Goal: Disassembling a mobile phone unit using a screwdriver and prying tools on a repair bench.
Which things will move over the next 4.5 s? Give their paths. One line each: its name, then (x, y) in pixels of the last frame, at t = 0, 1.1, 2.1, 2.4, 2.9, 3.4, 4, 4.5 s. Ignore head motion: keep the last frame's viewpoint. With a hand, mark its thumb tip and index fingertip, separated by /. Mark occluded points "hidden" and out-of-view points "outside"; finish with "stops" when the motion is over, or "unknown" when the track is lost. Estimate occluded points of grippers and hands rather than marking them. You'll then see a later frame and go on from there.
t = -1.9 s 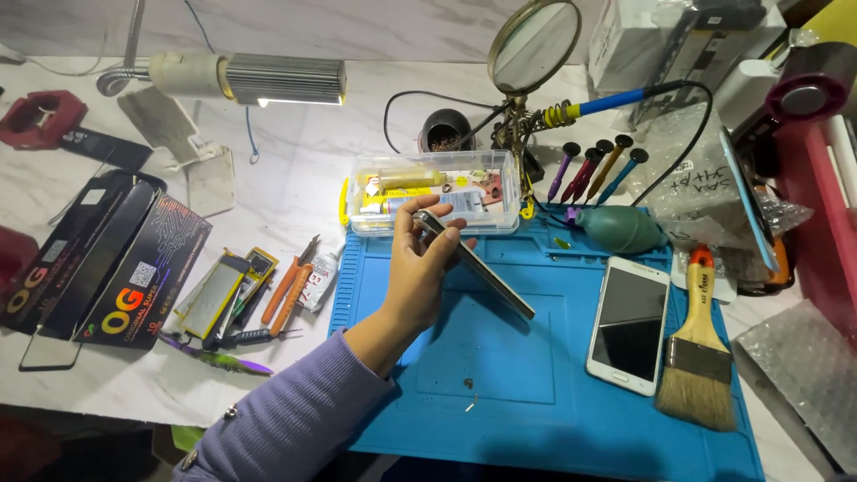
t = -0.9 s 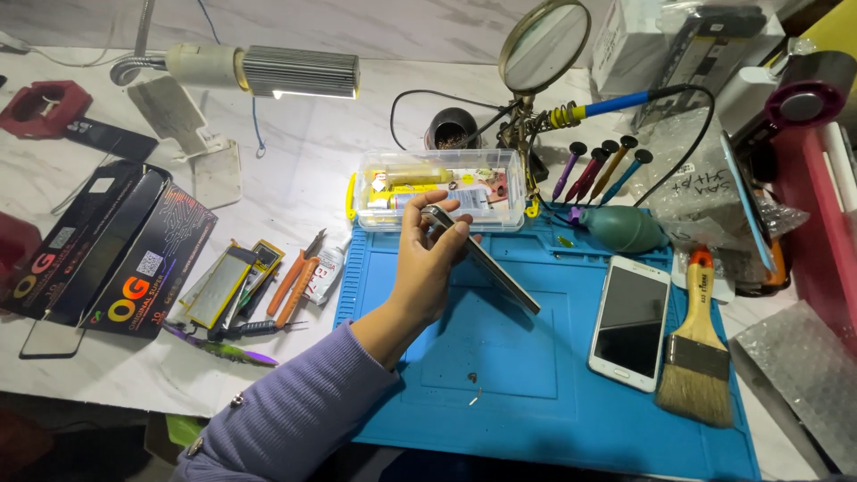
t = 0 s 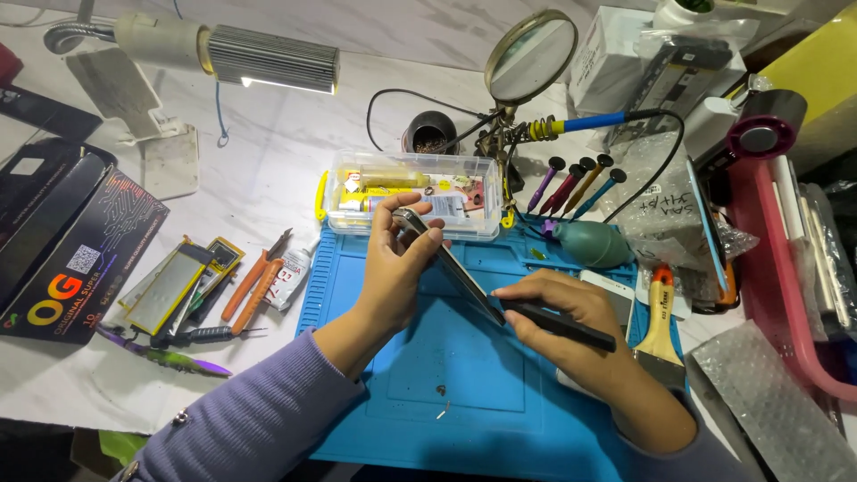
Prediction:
black Advan smartphone: (450, 265) (449, 263) (456, 265) (449, 269) (448, 267) (447, 273) (442, 261) (487, 249)
white phone back cover: hidden hidden hidden hidden (453, 259) (465, 253) (537, 229) (671, 197)
black prying knife: (556, 324) (528, 352) (547, 332) (566, 314) (504, 314) (505, 313) (547, 288) (673, 260)
left hand: (440, 230)/(417, 198) (445, 239)/(417, 206) (453, 251)/(425, 203) (435, 241)/(416, 196) (461, 270)/(424, 187) (458, 281)/(420, 188) (450, 272)/(384, 184) (483, 300)/(396, 224)
right hand: (509, 312)/(497, 293) (495, 317)/(489, 305) (496, 300)/(496, 296) (504, 290)/(501, 291) (487, 313)/(476, 285) (483, 303)/(484, 289) (532, 283)/(529, 278) (642, 246)/(643, 237)

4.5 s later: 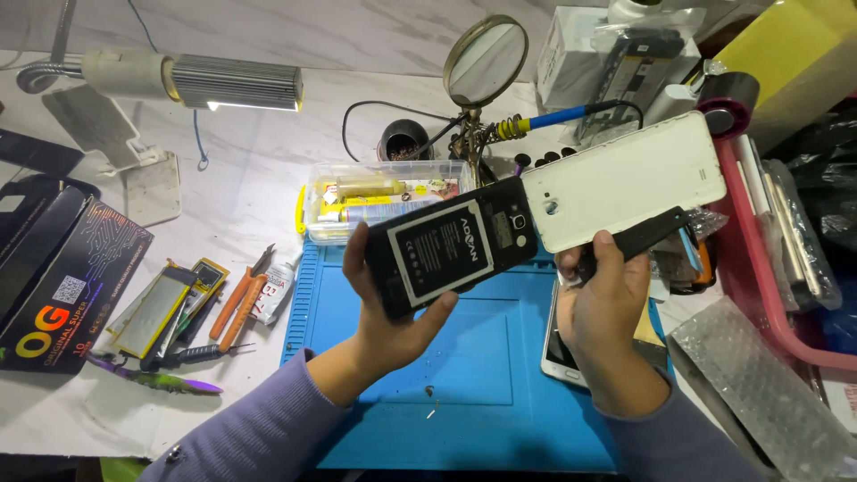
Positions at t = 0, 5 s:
black Advan smartphone: (451, 246) (462, 305)
white phone back cover: (624, 182) (501, 242)
left hand: (454, 296)/(359, 229) (446, 271)/(454, 252)
right hand: (603, 232)/(603, 222) (690, 346)/(654, 345)

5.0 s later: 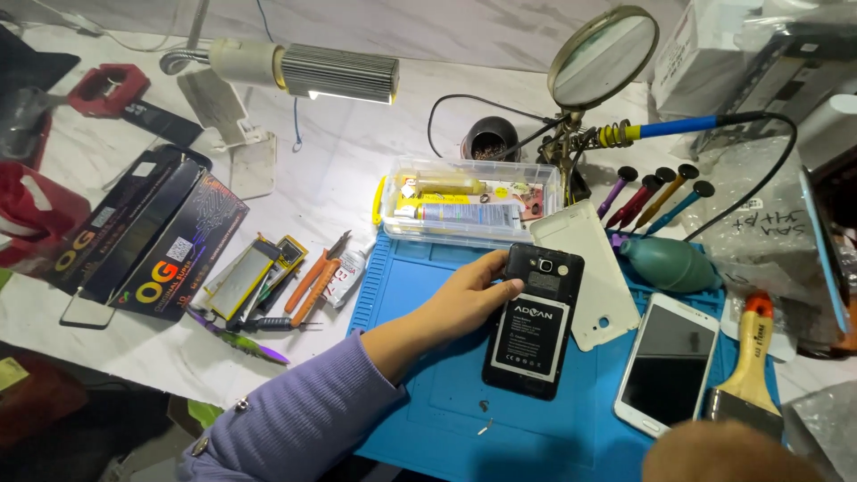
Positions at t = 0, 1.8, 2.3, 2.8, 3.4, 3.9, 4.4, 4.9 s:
black Advan smartphone: (533, 321) (549, 354) (553, 353) (555, 350) (552, 371) (548, 393) (549, 396) (548, 421)
black prying knife: hidden (638, 345) (637, 341) (645, 334) (651, 354) (628, 414) (618, 433) outside
right hand: (840, 437)/(784, 424) (610, 332)/(591, 309) (611, 326)/(594, 303) (616, 320)/(593, 297) (607, 341)/(590, 316) (596, 370)/(586, 357) (599, 377)/(586, 369) (606, 404)/(589, 386)

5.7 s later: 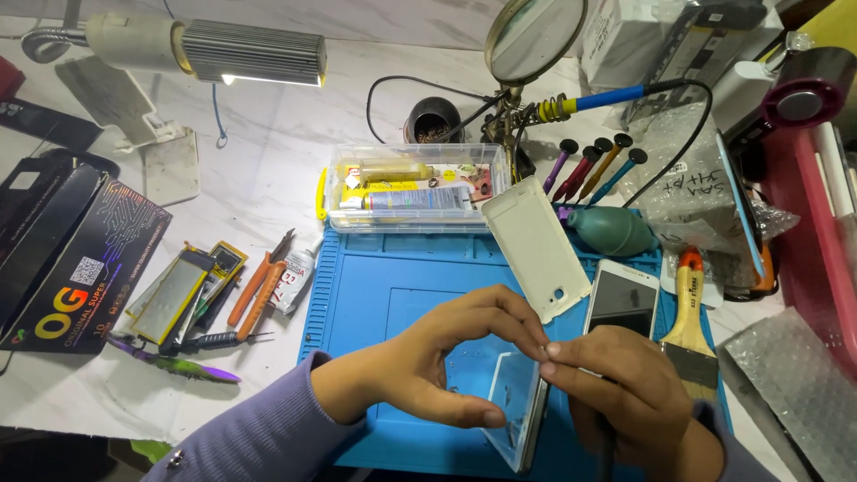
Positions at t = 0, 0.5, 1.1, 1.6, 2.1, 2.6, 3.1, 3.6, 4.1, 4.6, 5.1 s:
black Advan smartphone: (517, 406) (521, 412) (541, 399) (545, 392) (555, 391) (554, 387) (549, 375) (555, 359) (504, 335) (497, 324) (496, 332)
black prying knife: (605, 449) (619, 447) (648, 390) (641, 387) (644, 383) (640, 366) (631, 334) (629, 328) (653, 339) (616, 299) (630, 315)
left hand: (502, 421)/(537, 358) (512, 389)/(540, 356) (520, 374)/(545, 341) (518, 371)/(536, 352) (524, 366)/(540, 348) (527, 359)/(542, 333) (536, 362)/(546, 305) (548, 434)/(561, 289) (482, 301)/(532, 248) (453, 266)/(520, 252) (454, 264)/(508, 274)
right hand: (563, 383)/(549, 365) (573, 379)/(558, 377) (579, 345)/(567, 360) (572, 344)/(563, 359) (579, 343)/(564, 356) (576, 329)/(564, 344) (577, 300)/(563, 314) (597, 292)/(581, 273) (676, 340)/(597, 290) (571, 287)/(579, 261) (573, 298)/(577, 276)

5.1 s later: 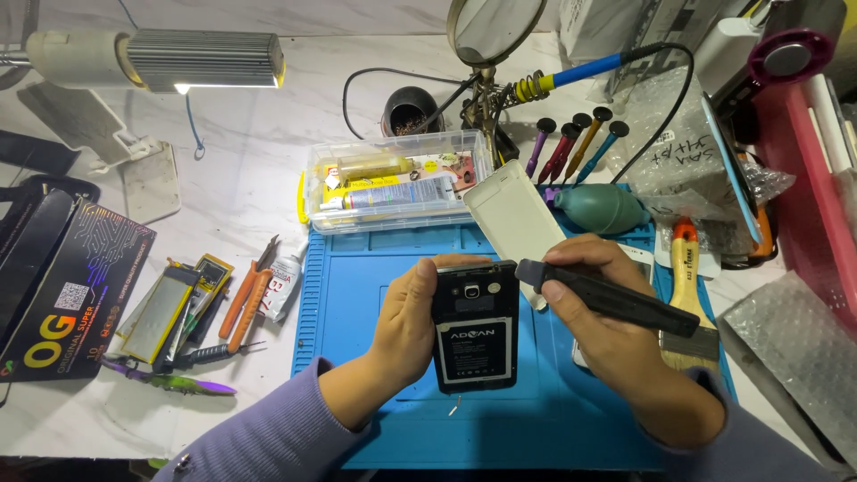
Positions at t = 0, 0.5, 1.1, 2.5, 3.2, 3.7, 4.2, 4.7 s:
black Advan smartphone: (475, 325) (473, 322) (468, 320) (468, 325) (481, 369) (486, 374) (481, 367) (481, 367)
white phone back cover: (516, 222) (516, 222) (516, 222) (516, 222) (508, 232) (492, 245) (639, 259) (480, 272)
black prying knife: (609, 297) (581, 317) (561, 317) (561, 260) (553, 249) (547, 276) (541, 306) (541, 306)
left hand: (425, 260)/(485, 265) (426, 259)/(483, 261) (409, 246)/(474, 255) (438, 264)/(454, 243) (479, 336)/(483, 304) (484, 329)/(477, 309) (422, 286)/(425, 298) (209, 371)/(206, 338)
right hand: (551, 284)/(553, 261) (521, 301)/(526, 281) (507, 306)/(502, 295) (567, 285)/(586, 263) (514, 305)/(529, 231) (518, 302)/(501, 235) (530, 281)/(605, 182) (503, 320)/(489, 255)

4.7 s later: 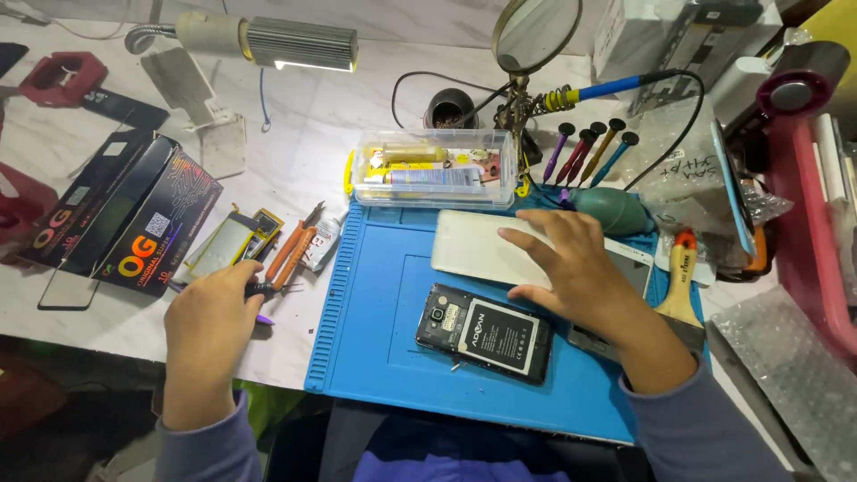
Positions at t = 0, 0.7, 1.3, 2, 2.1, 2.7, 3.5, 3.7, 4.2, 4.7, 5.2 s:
white phone back cover: (493, 249) (489, 258) (466, 246) stops
dark gray precision screwdriver: (261, 288) (260, 272) (277, 249) (514, 251) (514, 261) (540, 261) (472, 324) (471, 323) (549, 256) (541, 235) (539, 239)
orange-handled cutters: (295, 248) (290, 234) (297, 229) stops
left hand: (254, 304)/(256, 276) (255, 291)/(263, 256) (284, 248)/(278, 239) (508, 262)/(493, 234) (497, 265)/(483, 242) (511, 279)/(505, 263) (464, 301)/(469, 290) (465, 273)/(455, 281) (478, 259)/(463, 258) (470, 263)/(464, 274) (484, 272)/(485, 262)
right hand: (507, 292)/(502, 232) (519, 298)/(509, 240) (476, 371)/(462, 300) (489, 328)/(495, 247) (515, 293)/(536, 220) (519, 271)/(560, 230) (457, 341)/(467, 303) (456, 340)/(466, 301) (525, 265)/(572, 248) (521, 244)/(553, 218) (514, 246)/(556, 218)

